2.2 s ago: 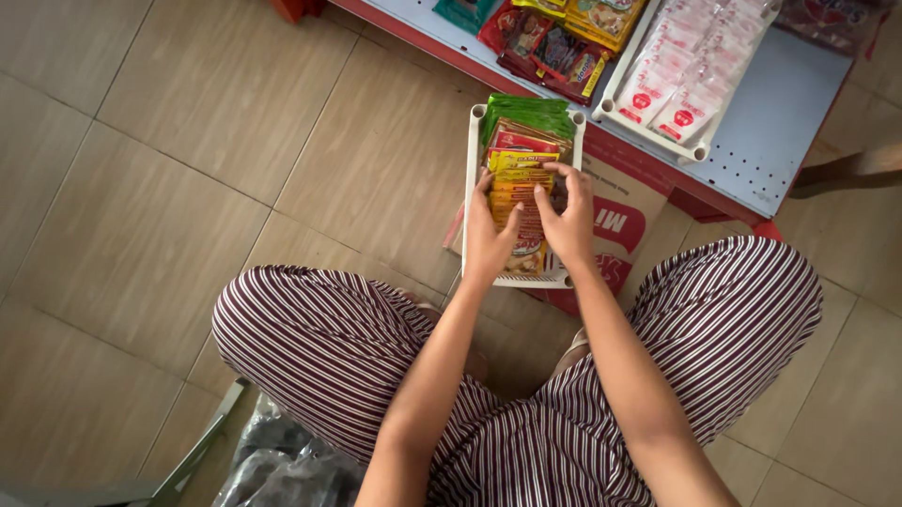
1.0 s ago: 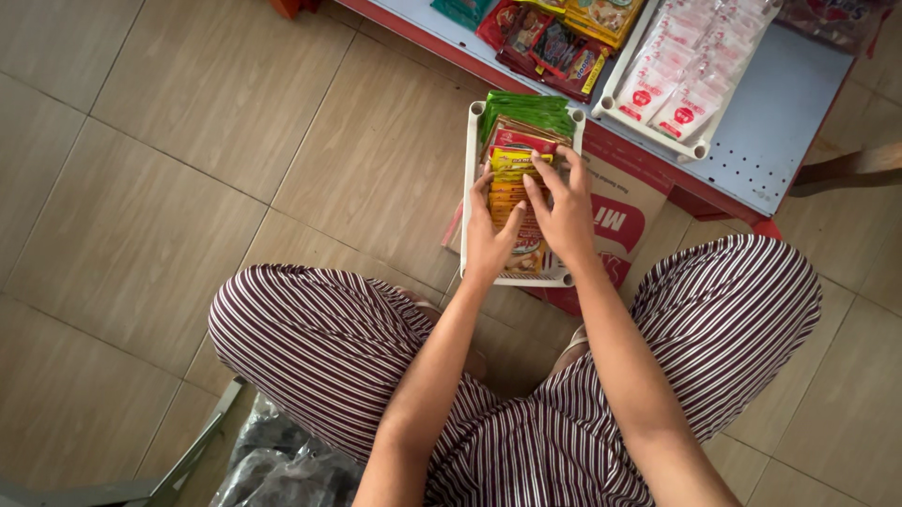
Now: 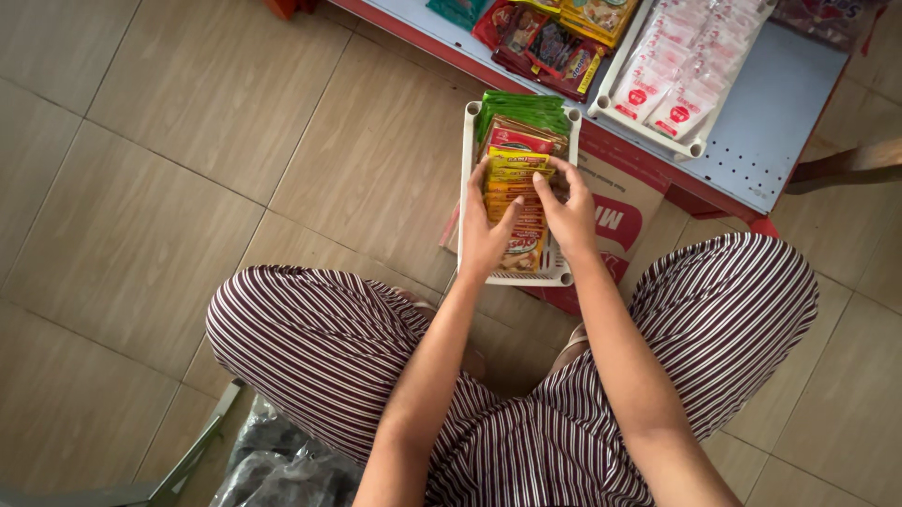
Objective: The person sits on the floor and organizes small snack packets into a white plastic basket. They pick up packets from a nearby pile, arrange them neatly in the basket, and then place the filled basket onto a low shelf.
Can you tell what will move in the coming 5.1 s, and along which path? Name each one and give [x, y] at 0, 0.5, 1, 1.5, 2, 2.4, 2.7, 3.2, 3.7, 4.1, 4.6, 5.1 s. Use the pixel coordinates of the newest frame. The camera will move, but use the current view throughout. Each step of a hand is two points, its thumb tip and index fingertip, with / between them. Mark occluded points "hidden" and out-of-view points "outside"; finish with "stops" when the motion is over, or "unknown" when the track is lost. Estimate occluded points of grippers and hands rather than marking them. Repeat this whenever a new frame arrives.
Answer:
white plastic basket of colorful packets: [517, 192] [517, 192] [517, 192] [517, 192] [517, 192] [517, 192] [517, 192] [507, 196] [514, 200] [570, 185] [779, 136] [739, 148]
stack of yellow seasoning packets: [517, 210] [517, 207] [517, 206] [513, 204] [512, 211] [511, 211] [508, 215] [502, 212] [508, 214] [560, 198] [768, 148] [728, 160]
left hand: [521, 201]/[484, 158] [524, 203]/[485, 153] [507, 193]/[478, 149] [507, 196]/[485, 149] [504, 196]/[480, 154] [490, 207]/[470, 176] [455, 220]/[429, 180] [451, 212]/[448, 198] [456, 213]/[452, 197] [499, 203]/[495, 182] [702, 134]/[696, 116] [687, 139]/[680, 124]
right hand: [536, 176]/[544, 160] [533, 177]/[549, 148] [525, 184]/[567, 146] [513, 195]/[538, 151] [512, 203]/[534, 165] [517, 227]/[556, 187] [564, 221]/[606, 186] [547, 245]/[557, 222] [554, 249]/[572, 221] [614, 240]/[637, 209] [807, 201]/[839, 176] [750, 214]/[771, 197]

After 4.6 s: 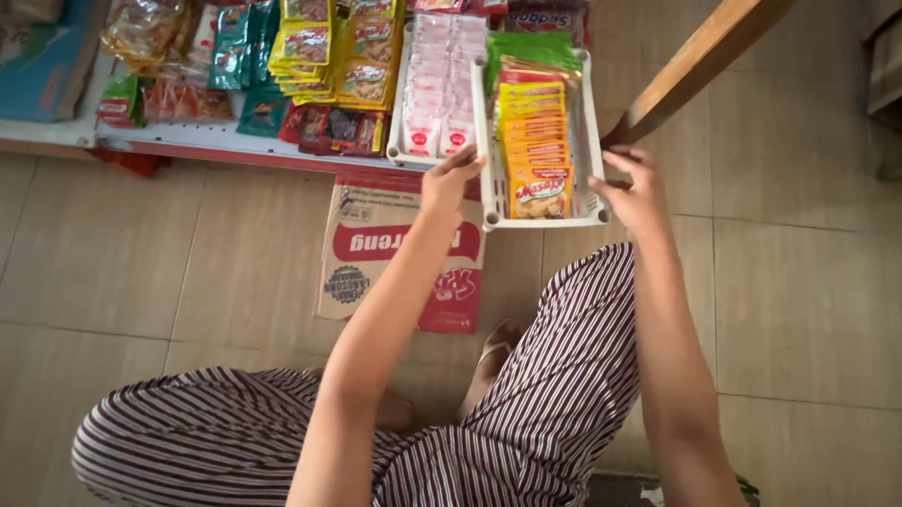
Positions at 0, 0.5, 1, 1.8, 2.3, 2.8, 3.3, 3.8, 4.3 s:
white plastic basket of colorful packets: [540, 138] [540, 151] [550, 151] [552, 116] [549, 113] [539, 113] [495, 146] stops
stack of yellow seasoning packets: [536, 151] [537, 163] [547, 161] [537, 128] stops
Mi Goreng cardboard box: [402, 253] [402, 253] [402, 253] [402, 253] [402, 253] [402, 253] [402, 253] [416, 275] [401, 283]
left hand: [482, 158]/[476, 145] [496, 160]/[490, 149] [543, 254]/[541, 207] [539, 210]/[546, 169] [539, 207]/[547, 167] [519, 222]/[541, 174] [320, 297]/[293, 253] [322, 263]/[309, 246] [228, 285]/[247, 270]
right hand: [589, 180]/[602, 150] [578, 200]/[591, 179] [588, 197]/[608, 175] [593, 182]/[603, 161] [589, 184]/[602, 153] [590, 182]/[609, 152] [434, 265]/[446, 213] [477, 235]/[499, 212] [500, 215]/[489, 224]

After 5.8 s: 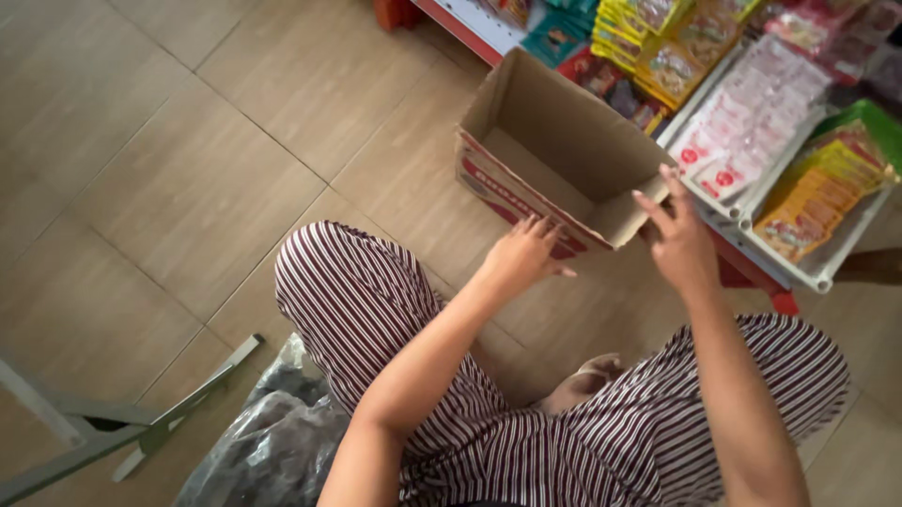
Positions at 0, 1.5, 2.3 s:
Mi Goreng cardboard box: [564, 158] [498, 63] [498, 63]
left hand: [571, 277]/[558, 223] [509, 113]/[497, 54] outside
right hand: [656, 237]/[638, 194] [550, 104]/[568, 33] outside

